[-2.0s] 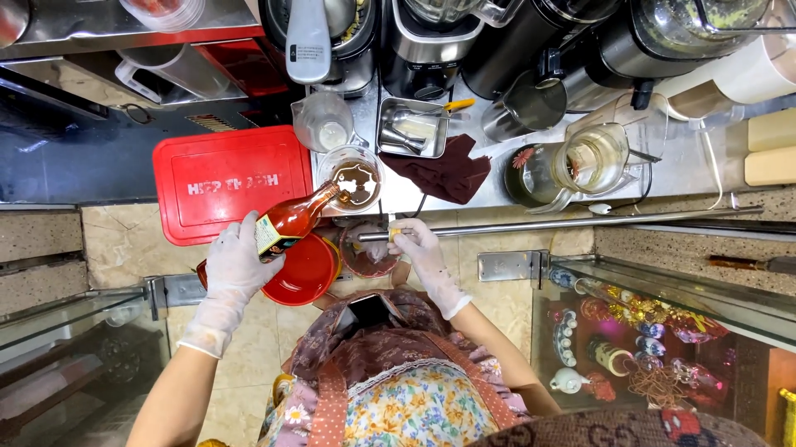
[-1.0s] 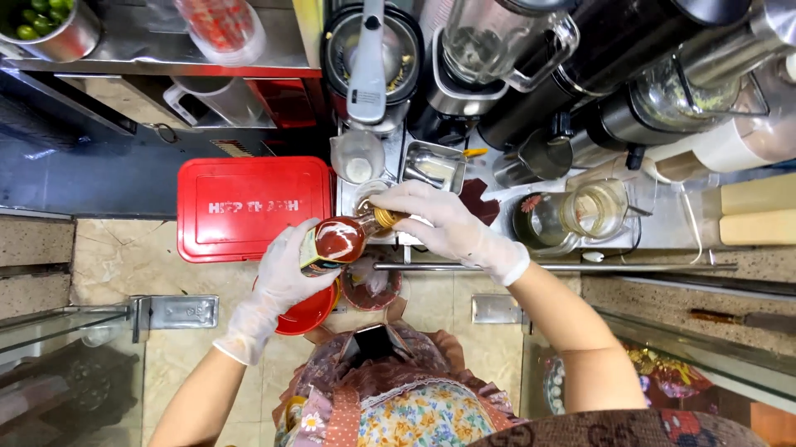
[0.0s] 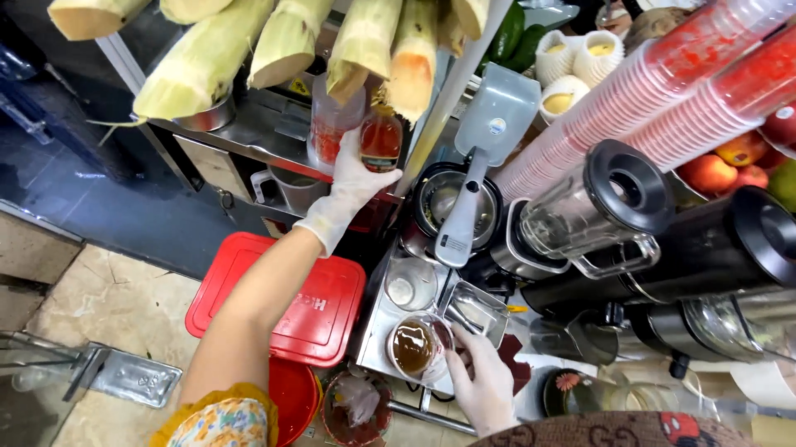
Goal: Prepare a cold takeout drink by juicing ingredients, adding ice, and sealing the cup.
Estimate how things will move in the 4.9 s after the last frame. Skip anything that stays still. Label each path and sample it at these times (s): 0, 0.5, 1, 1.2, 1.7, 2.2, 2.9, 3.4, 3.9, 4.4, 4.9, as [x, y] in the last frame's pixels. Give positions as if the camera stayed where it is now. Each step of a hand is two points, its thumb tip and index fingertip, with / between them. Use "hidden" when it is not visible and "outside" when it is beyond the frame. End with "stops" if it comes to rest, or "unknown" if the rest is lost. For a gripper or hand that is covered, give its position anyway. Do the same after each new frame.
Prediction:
glass syrup bottle: [381, 139] [400, 112] [389, 149] [389, 149] hidden hidden hidden hidden hidden hidden hidden
clear plastic drink cup with red print: [418, 346] [419, 350] [409, 360] [363, 379] [205, 397] [215, 352] [215, 341] [213, 338] [212, 341] [213, 322] [283, 308]
red cooler lid: [284, 300] [284, 300] [284, 300] [284, 300] [283, 289] [295, 228] stops
translucent plastic ice scoop: hidden hidden hidden hidden hidden [272, 278] [272, 294] [313, 296] [305, 304] [280, 315] [311, 287]
left hand: [399, 173]/[368, 126] [414, 146]/[383, 100] [402, 424]/[408, 322] [357, 416]/[354, 334] [208, 397]/[195, 339] [218, 349]/[202, 303] [217, 340]/[206, 291] [218, 337]/[205, 290] [220, 340]/[204, 292] [231, 318]/[207, 269] [293, 311]/[272, 268]
right hand: [446, 357]/[451, 328] [448, 364]/[457, 338] [423, 366]/[419, 342] [377, 378]/[369, 347] [307, 362]/[303, 356] [331, 249]/[353, 236] [277, 280]/[294, 295] [312, 295]/[318, 292] [297, 300]/[301, 304] [299, 294]/[286, 298] [336, 288]/[333, 283]

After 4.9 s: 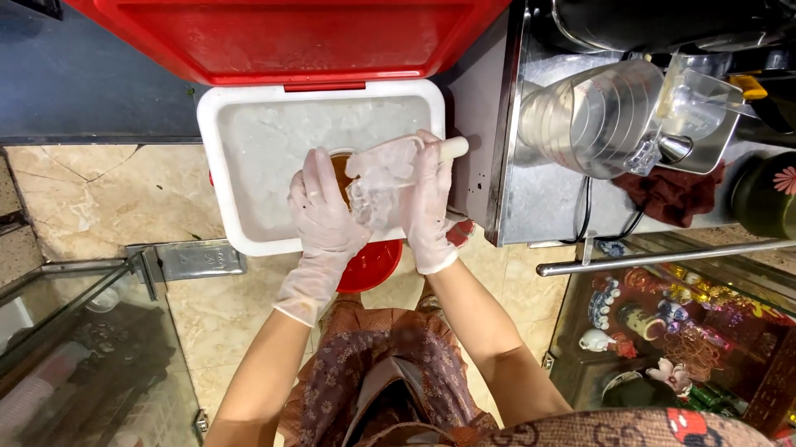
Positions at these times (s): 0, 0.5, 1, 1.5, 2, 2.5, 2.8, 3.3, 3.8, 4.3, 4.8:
clear plastic drink cup with red print: [345, 184] [326, 205] [268, 242] [250, 245] [336, 187] [302, 224] [264, 249] [262, 237] [342, 186] [272, 241] [247, 254]
translucent plastic ice scoop: [396, 161] [403, 164] [352, 152] [327, 184] [390, 170] [374, 123] [321, 152] [341, 179] [379, 177] [345, 122] [322, 177]
left hand: [376, 199]/[318, 152] [346, 222]/[294, 180] [305, 254]/[216, 221] [292, 254]/[186, 229] [365, 209]/[323, 155] [333, 241]/[261, 207] [299, 264]/[207, 235] [301, 251]/[204, 224] [369, 204]/[315, 160] [309, 254]/[223, 219] [287, 269]/[188, 235]
right hand: [438, 149]/[418, 134] [398, 181]/[398, 166] [342, 152]/[346, 144] [330, 152]/[312, 162] [417, 147]/[400, 134] [368, 128]/[370, 116] [317, 156]/[318, 152] [346, 149]/[343, 159] [391, 174]/[382, 169] [337, 134]/[340, 115] [319, 157]/[314, 164]

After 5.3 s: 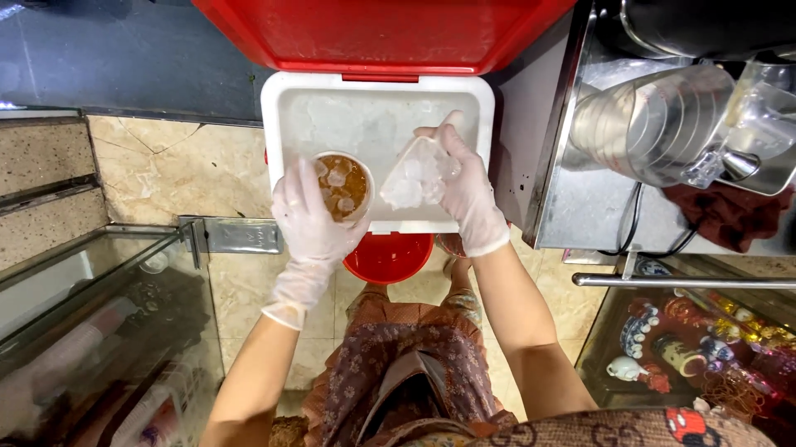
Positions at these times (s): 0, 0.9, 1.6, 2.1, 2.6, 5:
clear plastic drink cup with red print: [338, 187] [322, 198] [297, 198] [359, 162] [339, 229] [620, 118]
red cooler lid: [379, 32] [379, 32] [379, 32] [379, 32] outside [556, 246]
translucent plastic ice scoop: [418, 171] [396, 116] [375, 164] [450, 163] hidden hidden
left hand: [366, 208]/[304, 159] [355, 209]/[287, 164] [343, 213]/[259, 166] [403, 189]/[350, 135] [470, 272]/[411, 239] unknown
right hand: [445, 129]/[414, 137] [393, 122]/[398, 107] [392, 145]/[382, 142] [488, 158]/[472, 138] [464, 67]/outside [580, 167]/[582, 155]

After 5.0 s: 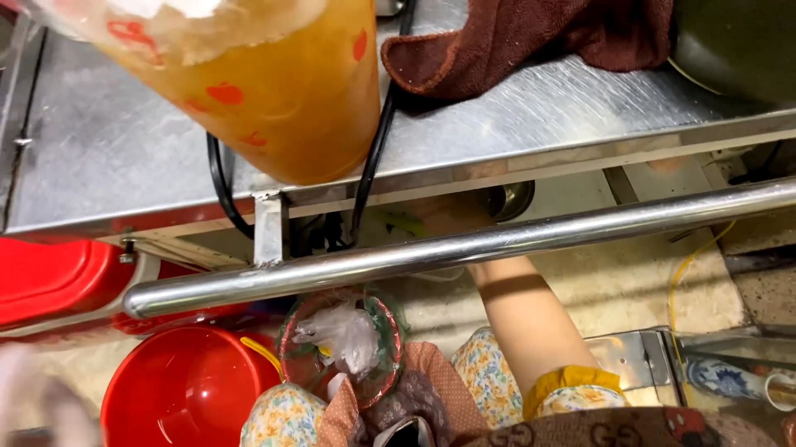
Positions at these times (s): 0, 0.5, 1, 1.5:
thin clear plastic bag: hidden [474, 237] [601, 301] [530, 311]
right hand: [402, 229]/[400, 214] [488, 225]/[484, 217] [639, 323]/[621, 316] [558, 344]/[553, 333]

